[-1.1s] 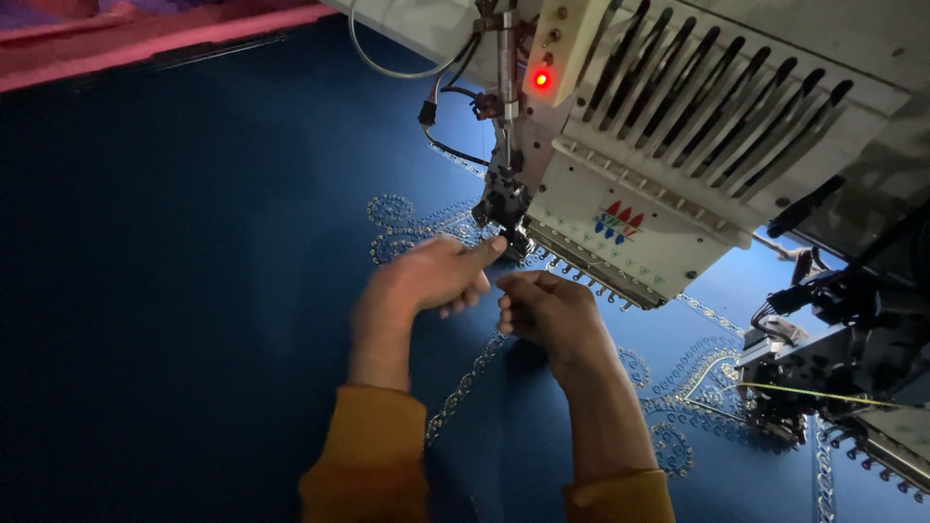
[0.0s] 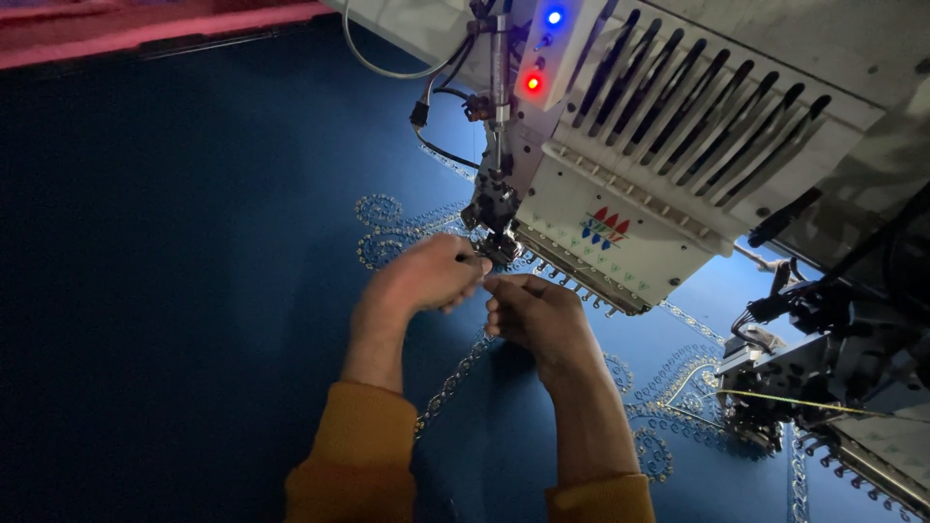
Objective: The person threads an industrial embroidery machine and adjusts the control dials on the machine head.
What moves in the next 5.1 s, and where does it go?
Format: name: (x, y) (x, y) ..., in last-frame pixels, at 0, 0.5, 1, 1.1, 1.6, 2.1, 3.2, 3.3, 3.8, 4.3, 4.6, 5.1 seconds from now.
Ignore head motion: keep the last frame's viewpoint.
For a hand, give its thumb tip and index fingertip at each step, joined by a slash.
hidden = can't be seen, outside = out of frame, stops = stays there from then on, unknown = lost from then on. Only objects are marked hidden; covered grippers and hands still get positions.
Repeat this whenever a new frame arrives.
thin white embroidery thread: (484, 276) (482, 273) (488, 274) (489, 272) (488, 271) (493, 271) (527, 270) stops
left hand: (474, 267)/(476, 286) (462, 264)/(478, 266) (470, 226)/(466, 247) (467, 229)/(464, 264) (484, 254)/(478, 273) (484, 255)/(471, 241) (495, 258)/(514, 245) (495, 259)/(516, 243) (496, 261)/(514, 244) (500, 262)/(514, 243) (501, 263)/(516, 243) (503, 270)/(518, 252)
right hand: (493, 284)/(483, 284) (488, 277)/(483, 285) (498, 281)/(493, 280) (498, 281)/(495, 280) (496, 282)/(493, 281) (503, 279)/(499, 281) (524, 274)/(526, 279) (525, 274)/(527, 278) (523, 277)/(526, 278) (523, 276)/(526, 277) (526, 274)/(526, 276) (528, 270)/(531, 273)

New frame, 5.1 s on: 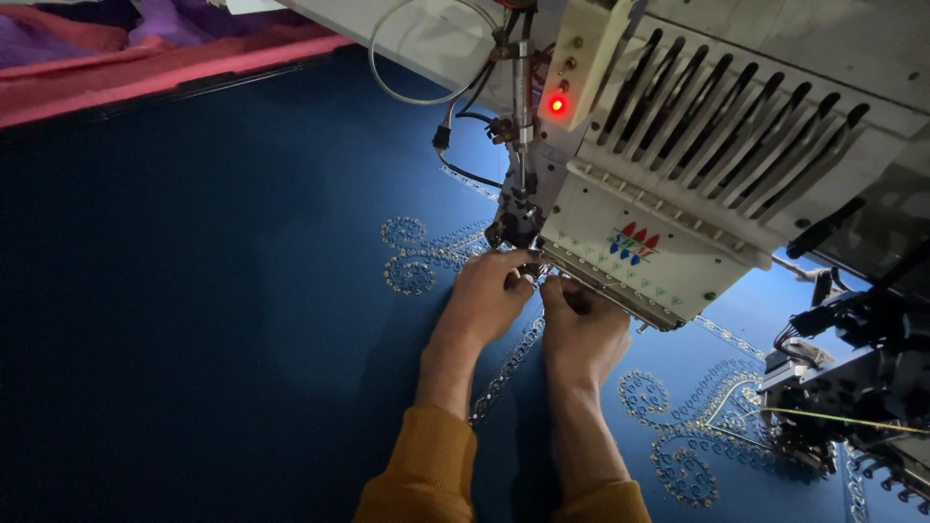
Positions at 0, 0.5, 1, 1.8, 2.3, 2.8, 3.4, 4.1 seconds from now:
left hand: (528, 285)/(543, 266) (529, 286)/(545, 268) (528, 284)/(542, 268) (533, 270)/(538, 265) (528, 274)/(522, 273) (533, 273)/(535, 255) (531, 262)/(523, 255) (434, 203)/(431, 206)
right hand: (554, 285)/(556, 288) (549, 284)/(554, 285) (549, 284)/(553, 283) (554, 282)/(554, 281) (569, 290)/(560, 279) (575, 303)/(555, 282) (569, 312)/(553, 281) (550, 314)/(554, 268)

